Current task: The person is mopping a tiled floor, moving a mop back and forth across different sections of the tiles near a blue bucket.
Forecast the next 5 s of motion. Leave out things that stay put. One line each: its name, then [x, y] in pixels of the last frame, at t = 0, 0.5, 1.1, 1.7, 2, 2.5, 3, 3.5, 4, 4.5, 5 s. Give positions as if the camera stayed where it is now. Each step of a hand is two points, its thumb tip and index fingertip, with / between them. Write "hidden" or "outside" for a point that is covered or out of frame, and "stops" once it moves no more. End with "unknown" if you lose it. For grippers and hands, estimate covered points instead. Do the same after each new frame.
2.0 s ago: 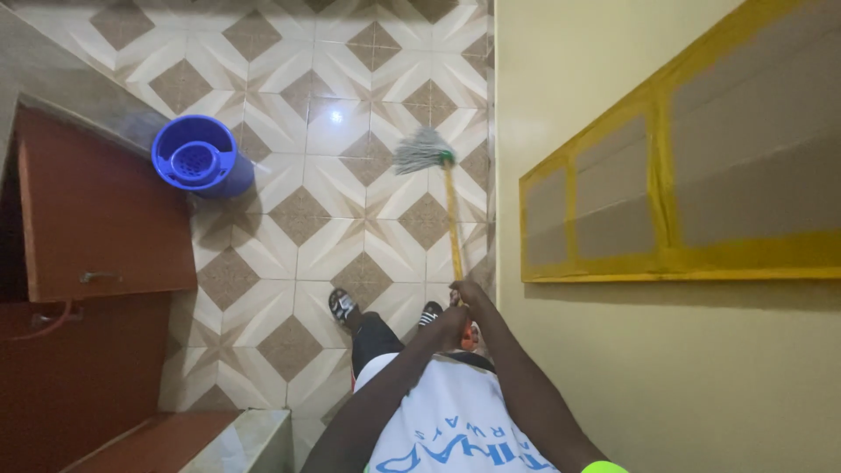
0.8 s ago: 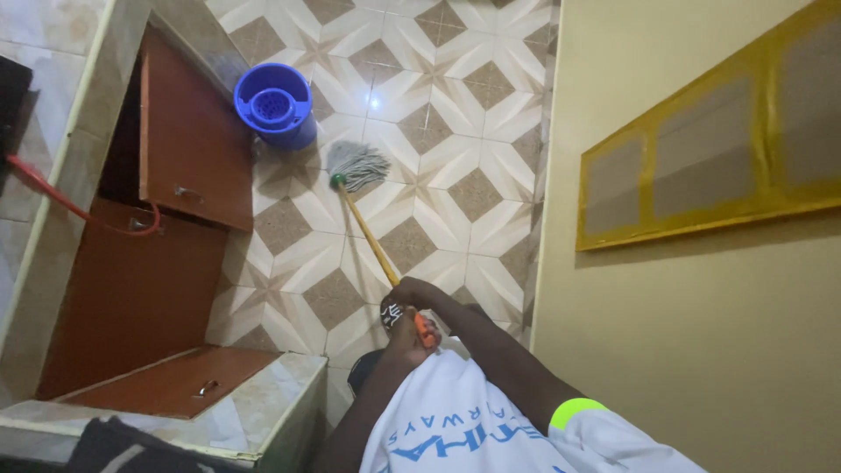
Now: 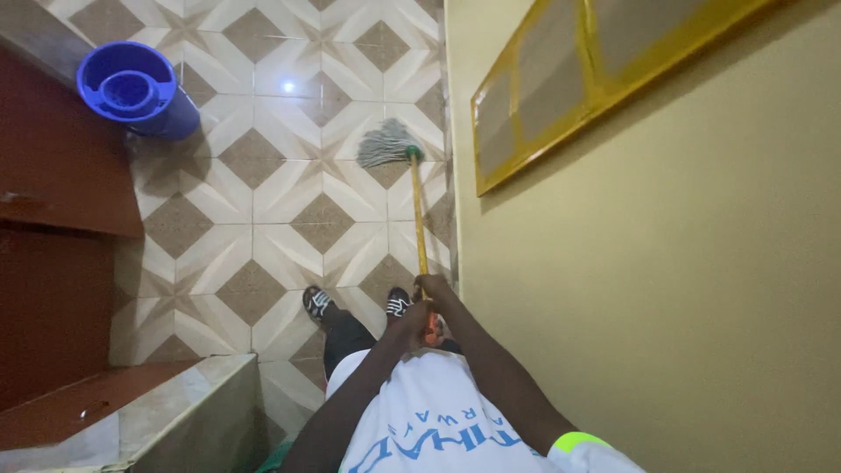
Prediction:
string mop with yellow handle: [419, 217] [402, 247] [284, 289] [339, 292] [409, 289] [405, 309] [311, 340] [301, 356] [409, 322] [354, 345] [259, 396]
left hand: [434, 306]/[437, 313] [370, 325]/[370, 337] [313, 373]/[324, 382] [396, 362]/[407, 376] [431, 371]/[434, 384] [379, 392]/[374, 412] [337, 421]/[352, 435] [373, 410]/[391, 423] [413, 397]/[417, 415] [348, 422]/[348, 438] [320, 437]/[339, 451]
right hand: [414, 278]/[413, 282] [370, 302]/[368, 306] [304, 356]/[308, 358] [364, 348]/[366, 353] [407, 342]/[408, 344] [374, 359]/[376, 365] [327, 395]/[334, 398] [348, 394]/[355, 396] [398, 366]/[401, 369] [346, 388]/[343, 393] [310, 417]/[315, 422]

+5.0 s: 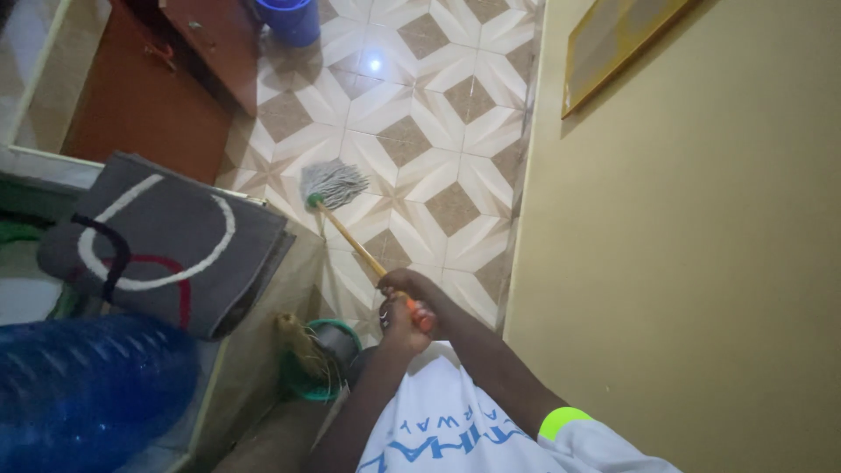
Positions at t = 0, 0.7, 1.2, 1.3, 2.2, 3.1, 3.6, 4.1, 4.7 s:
string mop with yellow handle: [351, 240] [467, 220] [493, 200] [488, 197] [462, 182] [423, 162] [407, 145] [430, 102] [430, 146]
left hand: [397, 288]/[412, 302] [467, 277]/[469, 286] [477, 246]/[475, 255] [479, 251]/[476, 257] [463, 236]/[478, 256] [408, 217]/[411, 227] [416, 201]/[420, 210] [430, 154]/[437, 163] [414, 189]/[423, 196]
right hand: [382, 285]/[386, 288] [453, 257]/[454, 262] [464, 231]/[470, 235] [463, 231]/[467, 232] [457, 224]/[457, 225] [399, 202]/[402, 203] [396, 196]/[406, 202] [419, 136]/[428, 138] [399, 195]/[403, 196]

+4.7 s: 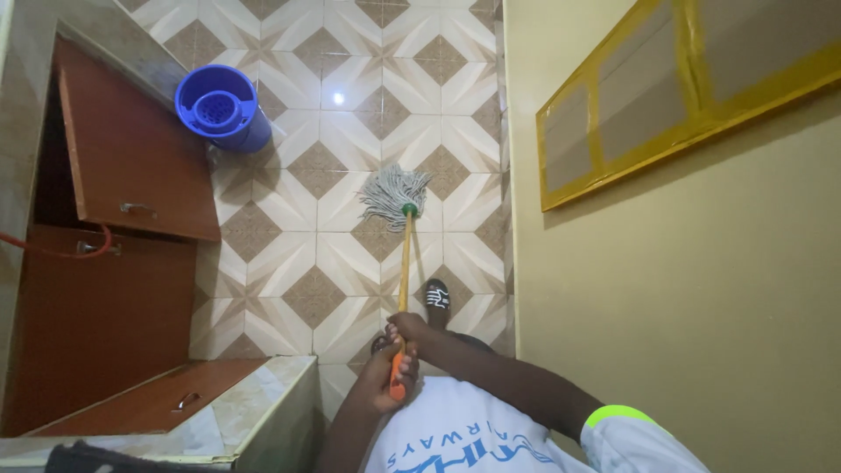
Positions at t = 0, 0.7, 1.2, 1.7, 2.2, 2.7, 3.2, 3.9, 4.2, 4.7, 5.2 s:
string mop with yellow handle: [405, 265] [410, 274] [410, 270] [374, 252] [386, 188] [477, 155] [433, 137] [336, 124] [386, 112] [465, 122] [394, 122]
left hand: [399, 339]/[410, 351] [410, 345]/[418, 352] [407, 335]/[411, 347] [390, 313]/[394, 324] [422, 232]/[449, 242] [475, 220]/[480, 220] [412, 187]/[413, 197] [401, 177]/[396, 177] [427, 176]/[413, 176] [444, 180]/[443, 181] [424, 185]/[422, 183]
right hand: [385, 316]/[389, 319] [397, 323]/[396, 330] [395, 306]/[398, 317] [378, 305]/[376, 313] [408, 223]/[410, 234] [465, 187]/[461, 197] [393, 173]/[409, 172] [356, 171]/[359, 156] [389, 146]/[407, 134] [435, 154]/[442, 153] [391, 171]/[398, 159]

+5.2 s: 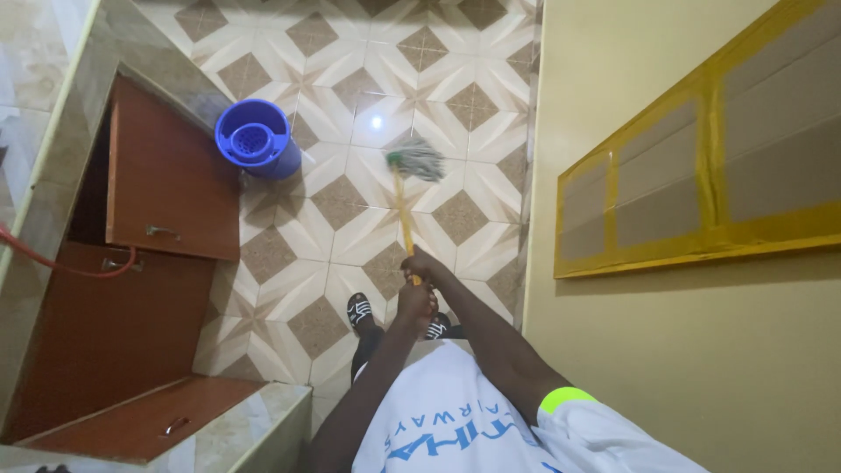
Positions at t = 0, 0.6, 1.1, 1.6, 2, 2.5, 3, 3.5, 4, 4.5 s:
string mop with yellow handle: [403, 217] [367, 200] [445, 183] [471, 155] [465, 102] [383, 109] [434, 111] [464, 149] [384, 164] [442, 152]
left hand: [429, 286]/[427, 282] [420, 257]/[393, 249] [425, 248]/[425, 223] [448, 209]/[445, 195] [456, 158]/[454, 147] [431, 153]/[412, 155] [458, 160]/[450, 159] [430, 199]/[429, 201] [423, 214]/[416, 211] [485, 207]/[479, 211]
right hand: [398, 264]/[407, 248] [384, 241]/[387, 227] [420, 214]/[420, 215] [440, 183]/[440, 186] [441, 148]/[445, 147] [399, 162]/[402, 151] [433, 162]/[446, 149] [429, 185]/[435, 186] [389, 206]/[391, 199] [448, 187]/[456, 188]

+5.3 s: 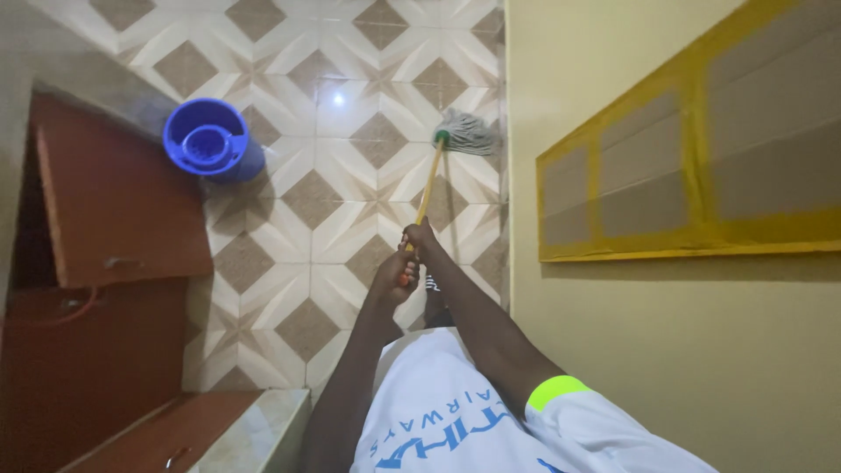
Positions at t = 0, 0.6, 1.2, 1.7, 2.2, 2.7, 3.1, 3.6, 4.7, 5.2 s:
string mop with yellow handle: [427, 191] [328, 235] [471, 212] [430, 228] [337, 262] [408, 251] [494, 248] [422, 272] [488, 315] [455, 344]
left hand: [415, 255]/[413, 252] [394, 281]/[375, 278] [481, 285]/[472, 284] [411, 312]/[408, 311] [397, 337]/[390, 328] [459, 324]/[448, 313] [486, 323]/[482, 333] [416, 360]/[421, 365] [503, 410]/[495, 397] [449, 446]/[450, 443]
right hand: [405, 231]/[423, 216] [347, 263]/[346, 273] [454, 256]/[460, 245] [405, 277]/[413, 263] [364, 315]/[367, 285] [418, 294]/[433, 278] [468, 292]/[486, 274] [406, 325]/[417, 299] [474, 359]/[500, 334] [434, 394]/[455, 362]

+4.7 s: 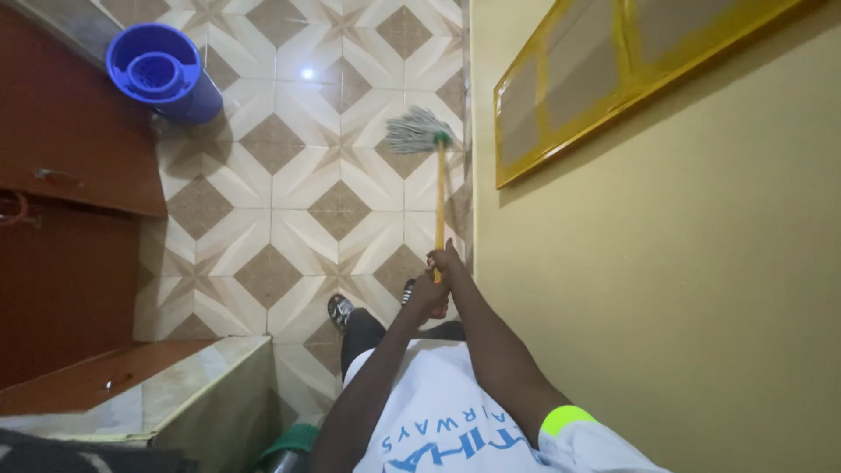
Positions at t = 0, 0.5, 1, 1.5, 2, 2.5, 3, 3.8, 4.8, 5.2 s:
string mop with yellow handle: [440, 204] [408, 228] [319, 253] [393, 235] [444, 251] [361, 263] [312, 243] [441, 162] [315, 194] [372, 183]
left hand: [449, 281]/[442, 275] [396, 318]/[397, 315] [385, 331]/[383, 326] [436, 311]/[433, 314] [424, 328]/[424, 329] [371, 356]/[366, 351] [383, 306]/[375, 300] [431, 231]/[428, 240] [395, 257]/[383, 251] [413, 267]/[390, 253]
right hand: [426, 251]/[453, 235] [386, 282]/[409, 259] [348, 305]/[350, 278] [400, 284]/[411, 268] [412, 292]/[425, 279] [350, 317]/[364, 290] [341, 291]/[349, 263] [416, 204]/[423, 198] [349, 250]/[354, 225] [377, 232]/[384, 224]

